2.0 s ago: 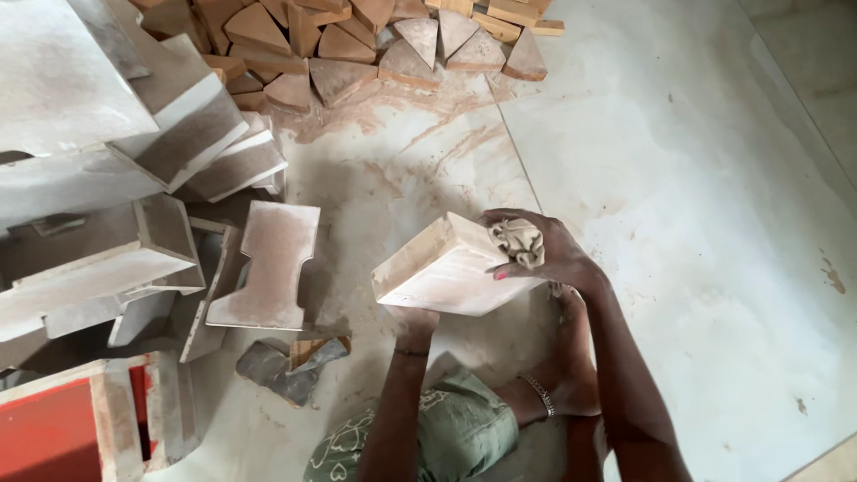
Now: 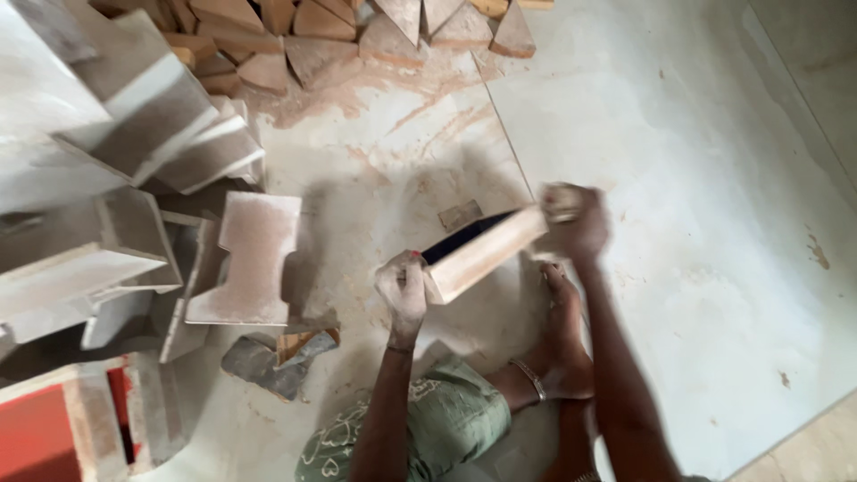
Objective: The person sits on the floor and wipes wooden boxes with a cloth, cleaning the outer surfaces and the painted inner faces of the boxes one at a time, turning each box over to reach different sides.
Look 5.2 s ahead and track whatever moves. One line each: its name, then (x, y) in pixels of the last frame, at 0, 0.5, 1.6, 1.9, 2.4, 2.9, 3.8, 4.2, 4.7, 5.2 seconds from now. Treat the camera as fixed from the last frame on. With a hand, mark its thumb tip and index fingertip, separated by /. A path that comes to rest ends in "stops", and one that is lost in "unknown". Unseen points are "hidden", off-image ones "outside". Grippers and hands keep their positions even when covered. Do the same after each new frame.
wooden box with blue interior: (482, 252) (472, 253) (469, 246) (468, 240) (446, 239) (446, 220) (409, 234) (414, 231) (485, 281) (486, 244)
beige cloth: (560, 214) (588, 251) (543, 207) (475, 292) (447, 228) (465, 263) (468, 304) (436, 255) (563, 224) (577, 216)
left hand: (411, 258)/(424, 274) (385, 262)/(392, 246) (405, 261)/(416, 267) (418, 263)/(404, 252) (427, 247)/(438, 255) (412, 248)/(426, 257) (398, 263)/(357, 259) (394, 267)/(348, 259) (532, 386)/(473, 339) (413, 234)/(418, 220)
right hand: (549, 216)/(564, 205) (556, 267)/(566, 208) (528, 203)/(538, 179) (459, 271)/(479, 238) (448, 232)/(474, 193) (457, 294)/(492, 246) (468, 302)/(483, 277) (431, 267)/(439, 243) (603, 275)/(550, 257) (575, 273)/(553, 243)

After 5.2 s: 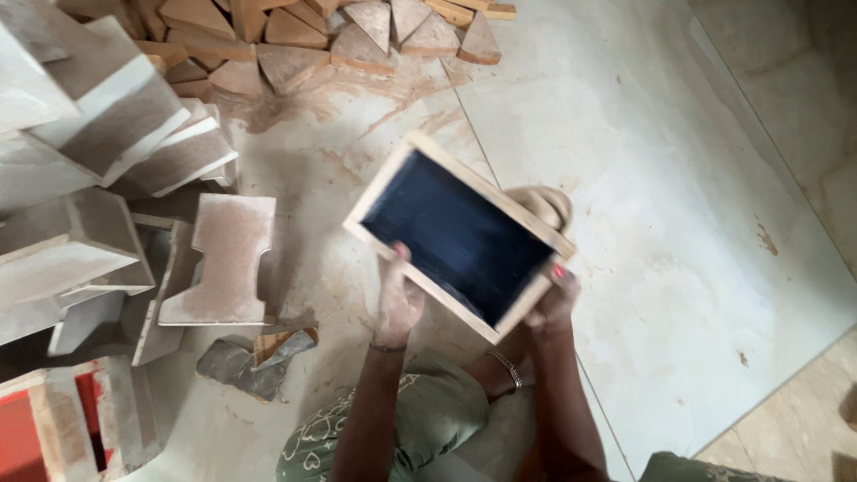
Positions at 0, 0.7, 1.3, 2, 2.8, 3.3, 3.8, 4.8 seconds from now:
wooden box with blue interior: (458, 237) (408, 230) (403, 233) (424, 229) (429, 246) (431, 247) (430, 257) (420, 269)
beige cloth: (542, 208) (445, 281) (448, 265) (456, 248) (388, 253) (454, 276) (431, 254) (453, 253)
left hand: (387, 229)/(392, 217) (402, 234)/(376, 224) (400, 239)/(374, 233) (417, 248)/(385, 239) (351, 243)/(381, 221) (374, 236)/(362, 229) (378, 232)/(374, 223) (358, 239)/(354, 237)
right hand: (543, 262)/(522, 235) (524, 256)/(492, 250) (460, 293)/(455, 265) (445, 275)/(436, 259) (407, 296)/(398, 274) (476, 324)/(459, 305) (428, 270)/(421, 237) (445, 276)/(458, 245)

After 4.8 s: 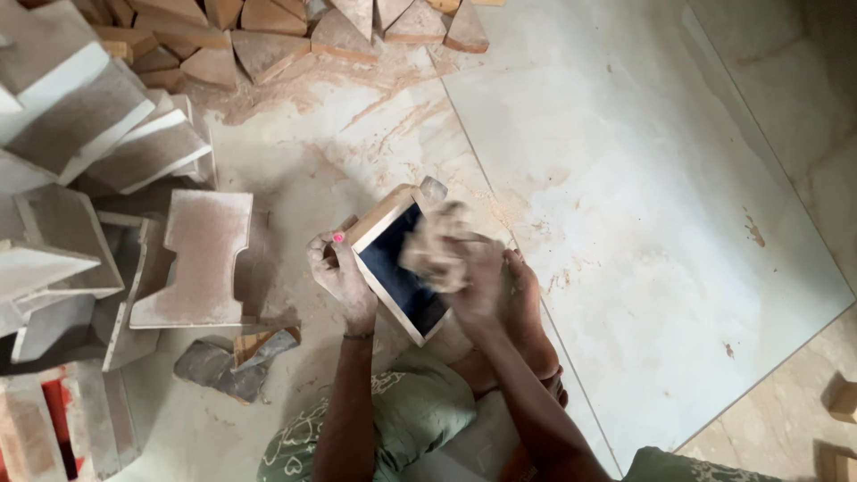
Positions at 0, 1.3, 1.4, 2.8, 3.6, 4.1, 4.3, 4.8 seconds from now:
wooden box with blue interior: (404, 265) (434, 259) (435, 267) (378, 257) outside outside stops
beige cloth: (439, 248) (417, 244) (409, 259) (442, 318) (419, 352) (452, 312) (447, 274) (469, 263)
wooden box with red interior: (21, 431) (21, 431) (21, 431) (21, 431) (21, 431) (21, 431) outside outside
left hand: (340, 235)/(336, 234) (369, 234)/(370, 235) (367, 238)/(367, 240) (365, 305)/(308, 277) outside outside (51, 479)/outside outside
right hand: (431, 271)/(445, 240) (415, 253)/(421, 245) (410, 282)/(414, 271) (459, 324)/(472, 295) (424, 333)/(429, 284) (440, 283)/(447, 258) (449, 256)/(456, 228) (413, 217)/(434, 166)

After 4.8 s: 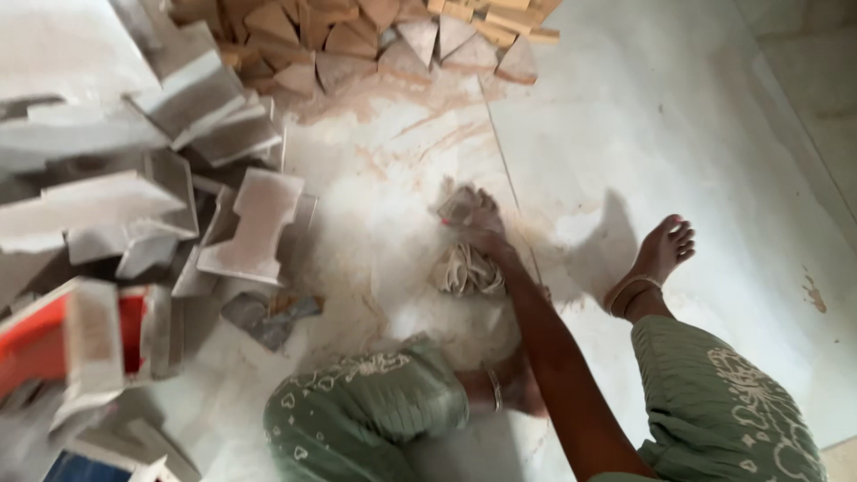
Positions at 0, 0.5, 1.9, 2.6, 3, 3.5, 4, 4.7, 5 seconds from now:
wooden box with red interior: (51, 355) (110, 391) (393, 257) (396, 250) (399, 254) (383, 253) (394, 243) (366, 227) (354, 227)
small sandpaper piece: (458, 208) (477, 212) (377, 236) hidden hidden hidden hidden (384, 235) (443, 257)
left hand: (114, 396)/(74, 379) (48, 416)/(44, 385) (324, 225)/(345, 223) (331, 228)/(351, 227) (336, 226)/(359, 227) (326, 226)/(347, 221) (326, 227)/(347, 227) (303, 261)/(316, 246) (273, 276)/(284, 249)
right hand: (442, 223)/(468, 180) (461, 219)/(468, 183) (371, 294)/(387, 235) (393, 345)/(400, 286) (387, 265)/(402, 214) (400, 266)/(409, 221) (382, 299)/(398, 244) (387, 294)/(391, 247) (441, 278)/(440, 266)

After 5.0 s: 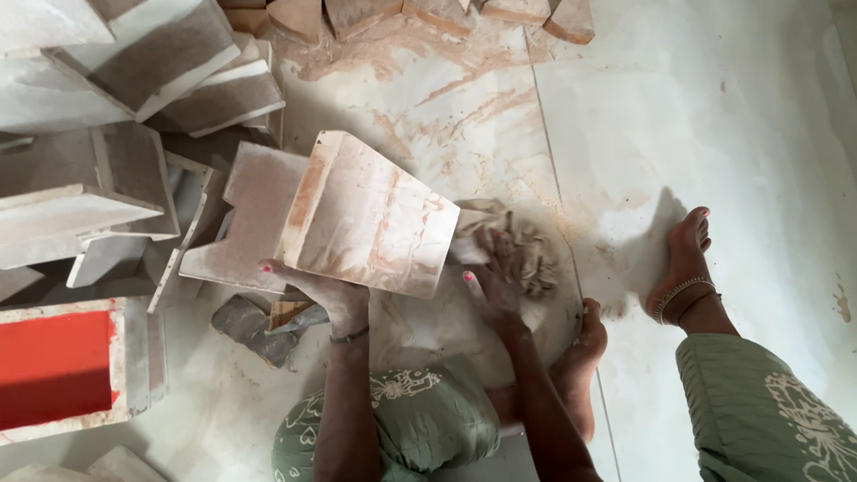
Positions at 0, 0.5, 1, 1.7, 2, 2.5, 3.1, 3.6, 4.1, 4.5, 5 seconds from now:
wooden box with red interior: (368, 214) (366, 212) (391, 208) (408, 219) (401, 213) (404, 219) (420, 223) stops
small sandpaper piece: (469, 250) (477, 248) (476, 241) (446, 223) hidden hidden hidden hidden hidden hidden hidden
left hand: (273, 275)/(282, 234) (272, 266)/(292, 214) (324, 237)/(331, 224) (347, 225)/(376, 211) (338, 237)/(358, 217) (338, 240)/(355, 221) (356, 241)/(378, 219) (360, 240)/(381, 221) (368, 243)/(387, 228) (369, 246)/(381, 231) (362, 241)/(382, 224)
right hand: (465, 275)/(463, 259) (476, 266)/(502, 258) (477, 243)/(488, 220) (435, 245)/(444, 208) (401, 293)/(409, 240) (396, 300)/(422, 238) (448, 278)/(469, 232) (438, 284)/(468, 236) (448, 279)/(478, 236) (456, 273)/(476, 233) (449, 286)/(478, 236)

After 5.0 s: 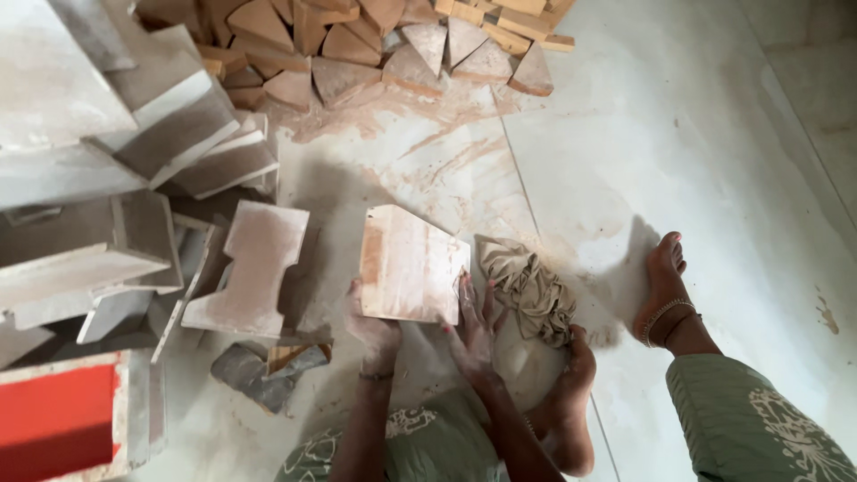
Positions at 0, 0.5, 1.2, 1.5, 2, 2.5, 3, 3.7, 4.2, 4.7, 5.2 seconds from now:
small sandpaper piece: hidden hidden hidden hidden (444, 268) (444, 263) (424, 270) (450, 277) (467, 282) (429, 266) (406, 256)
right hand: (436, 320)/(462, 272) (442, 318)/(466, 273) (386, 336)/(422, 270) (432, 323)/(457, 271) (411, 324)/(441, 265) (418, 328)/(446, 275) (391, 349)/(422, 278) (449, 329)/(480, 286) (423, 337)/(461, 282) (394, 344)/(431, 277) (381, 342)/(412, 274)

